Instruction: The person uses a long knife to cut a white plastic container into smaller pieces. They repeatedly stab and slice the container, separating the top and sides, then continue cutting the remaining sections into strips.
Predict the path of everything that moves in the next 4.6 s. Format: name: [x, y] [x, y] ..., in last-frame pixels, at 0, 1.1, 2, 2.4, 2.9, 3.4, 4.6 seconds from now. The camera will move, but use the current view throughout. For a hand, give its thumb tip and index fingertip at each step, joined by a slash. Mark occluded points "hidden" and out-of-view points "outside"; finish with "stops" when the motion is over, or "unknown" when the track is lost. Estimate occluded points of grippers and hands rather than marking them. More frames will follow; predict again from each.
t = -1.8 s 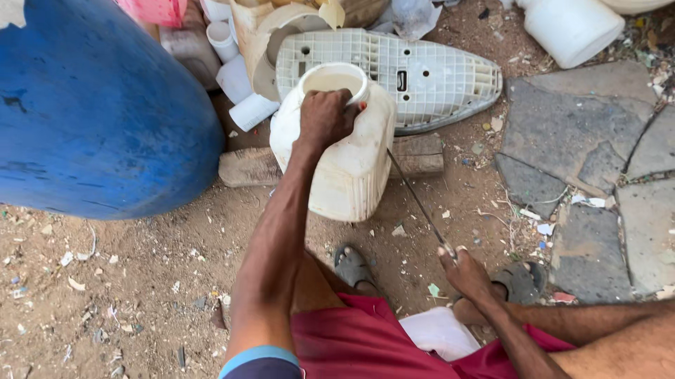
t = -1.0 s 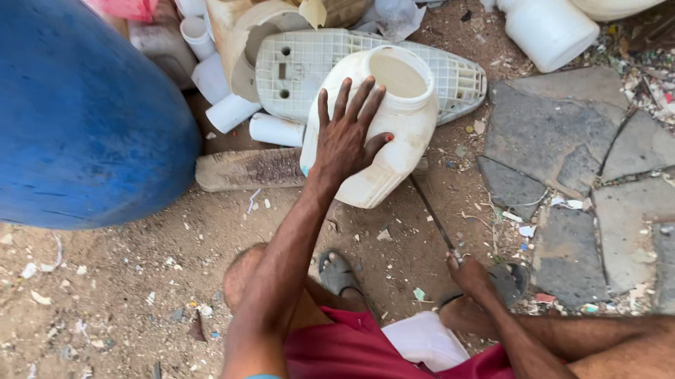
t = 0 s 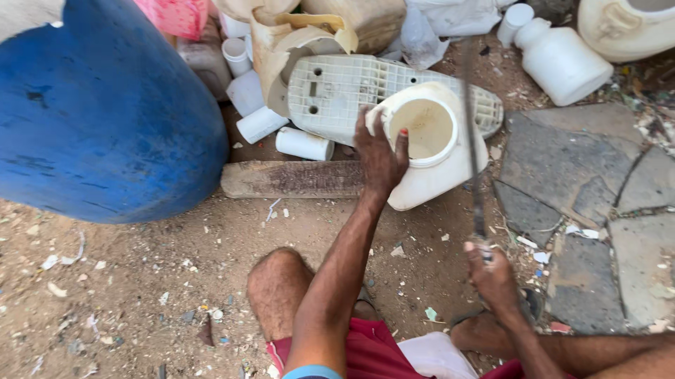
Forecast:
white wide-mouth plastic container: [427, 145] [438, 136] [438, 136] [438, 136] [412, 152] [418, 146] [428, 148]
long knife: [474, 158] [481, 161] [480, 134] [467, 179] [456, 183] [461, 178] [457, 171]
left hand: [403, 134]/[388, 114] [429, 267]/[418, 251] [438, 247]/[431, 217] [424, 170]/[423, 135] [412, 145]/[393, 117] [401, 169]/[380, 119] [419, 164]/[405, 126]
right hand: [471, 246]/[474, 263] [467, 255]/[474, 270] [462, 231]/[466, 246] [468, 262]/[475, 279] [466, 266]/[476, 275] [479, 263]/[487, 276] [486, 244]/[500, 250]

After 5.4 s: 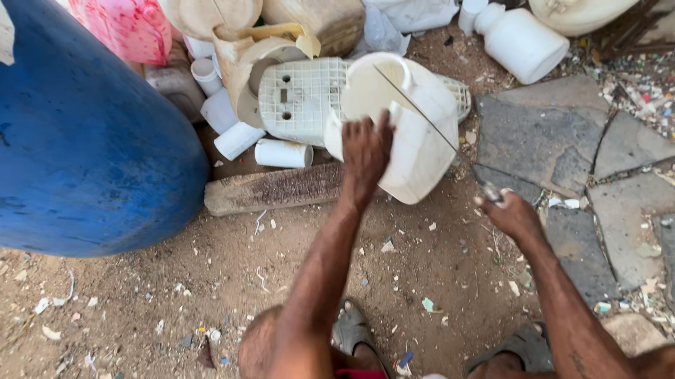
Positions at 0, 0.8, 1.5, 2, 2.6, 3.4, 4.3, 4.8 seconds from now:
white wide-mouth plastic container: [399, 128] [404, 130] [413, 134] [415, 132] [401, 135] [371, 135] [358, 129] [359, 124]
long knife: [438, 131] [484, 194] [528, 199] [531, 208] [465, 197] [454, 175] [551, 94] [587, 203]
left hand: [393, 128]/[381, 118] [394, 113]/[390, 118] [416, 118]/[410, 119] [407, 113]/[403, 115] [402, 122]/[402, 106] [396, 143]/[393, 115] [345, 118]/[348, 96] [353, 117]/[355, 96]
right hand: [480, 204]/[495, 217] [514, 280]/[529, 281] [525, 302]/[530, 297] [522, 308]/[530, 304] [468, 271]/[469, 288] [483, 253]/[488, 264] [488, 228]/[492, 227] [503, 240]/[500, 246]

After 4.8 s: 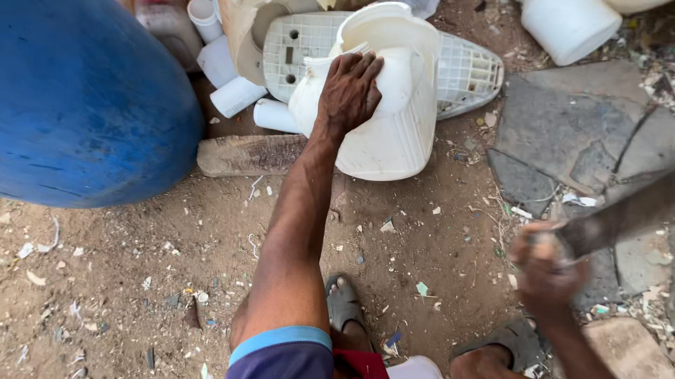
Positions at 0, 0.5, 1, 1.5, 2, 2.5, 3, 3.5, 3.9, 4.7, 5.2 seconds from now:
white wide-mouth plastic container: [374, 97] [384, 88] [357, 98] [362, 103] [363, 128] [365, 142] [374, 151] [403, 177] [395, 185] [386, 210] [393, 205]
long knife: [622, 216] [635, 232] [444, 149] [430, 173] [422, 196] [425, 245] [493, 274] [451, 75] [490, 160] [435, 108] [472, 113]
left hand: [369, 89]/[374, 65] [382, 79]/[389, 52] [332, 90]/[336, 68] [338, 117]/[345, 90] [366, 129]/[355, 92] [356, 136]/[343, 112] [363, 145]/[364, 131] [376, 185]/[384, 182] [325, 219]/[334, 218] [350, 209]/[336, 190] [310, 203]/[309, 185]
right hand: [519, 244]/[513, 249] [540, 230]/[526, 233] [490, 254]/[498, 262] [453, 268]/[457, 281] [432, 278]/[440, 290] [449, 328]/[456, 334] [493, 324]/[495, 338] [442, 175]/[473, 166] [466, 177]/[485, 161] [433, 216]/[454, 194] [455, 213]/[476, 180]

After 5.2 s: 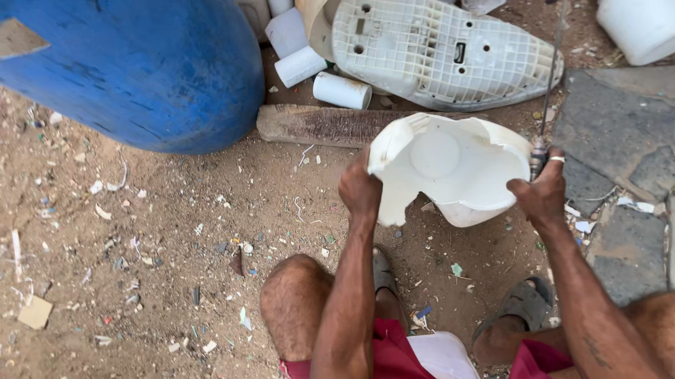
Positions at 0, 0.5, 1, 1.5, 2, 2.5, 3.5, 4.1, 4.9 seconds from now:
white wide-mouth plastic container: [448, 171] [454, 170] [468, 110] [420, 78] [421, 87] [404, 83] [445, 99] [446, 98] [417, 140]
long knife: [551, 82] [598, 77] [592, 7] [558, 53] [417, 124] [401, 89] [424, 122] [426, 141] [493, 154]
left hand: [364, 160]/[365, 143] [357, 144]/[362, 127] [398, 96]/[403, 66] [364, 52]/[356, 26] [385, 93]/[344, 71] [367, 107]/[331, 90] [390, 111]/[362, 87] [421, 110]/[379, 83] [378, 83]/[398, 66]
right hand: [513, 185]/[540, 154] [530, 201]/[558, 167] [538, 83]/[584, 54] [507, 162]/[506, 162] [437, 201]/[445, 200] [424, 184]/[429, 182] [433, 192]/[439, 192] [438, 207]/[443, 210] [608, 194]/[602, 179]

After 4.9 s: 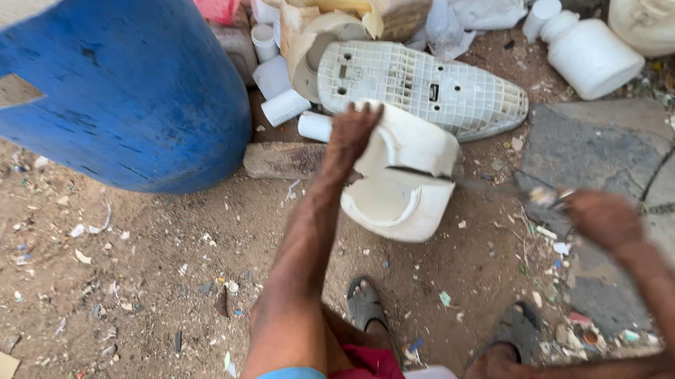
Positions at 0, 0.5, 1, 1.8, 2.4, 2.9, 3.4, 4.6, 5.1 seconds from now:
white wide-mouth plastic container: [401, 172] [388, 136] [371, 126] [347, 105] [356, 106] [377, 100] [355, 106] [458, 131] [396, 97]
long knife: [469, 183] [601, 155] [439, 187] [420, 172] [407, 176] [424, 168] [460, 191] [475, 203] [426, 137]
left hand: [364, 123]/[381, 108] [348, 119]/[340, 114] [306, 86]/[295, 81] [336, 161]/[321, 159] [337, 171]/[323, 162] [355, 163]/[331, 146] [359, 179]/[323, 171] [479, 190]/[498, 176] [363, 104]/[364, 96]
right hand: [573, 215]/[566, 202] [622, 213]/[638, 218] [477, 262]/[484, 267] [462, 245]/[472, 252] [440, 246]/[448, 250] [443, 249]/[448, 260] [462, 243]/[460, 247] [468, 211]/[482, 215] [458, 214]/[470, 217]

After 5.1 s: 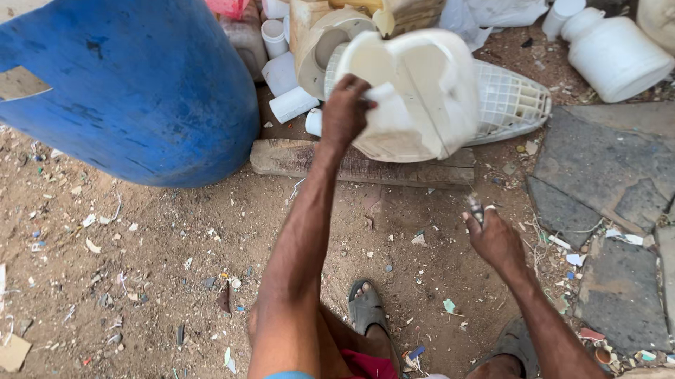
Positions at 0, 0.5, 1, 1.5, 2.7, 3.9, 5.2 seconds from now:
white wide-mouth plastic container: [406, 97] [363, 97] [355, 125] [356, 119] [366, 119] [341, 142] [349, 143]
long knife: [438, 139] [437, 161] [587, 249] [444, 198] [470, 200] [594, 233] [587, 242]
left hand: [372, 104]/[373, 95] [327, 74]/[321, 65] [323, 80]/[317, 76] [312, 85]/[307, 86] [292, 97]/[277, 86] [361, 180]/[340, 153] [348, 177]/[329, 160]
right hand: [468, 221]/[481, 225] [462, 239]/[474, 247] [521, 254]/[510, 248] [471, 280]/[486, 290] [490, 254]/[497, 245] [514, 243]/[518, 239] [523, 230]/[514, 237]

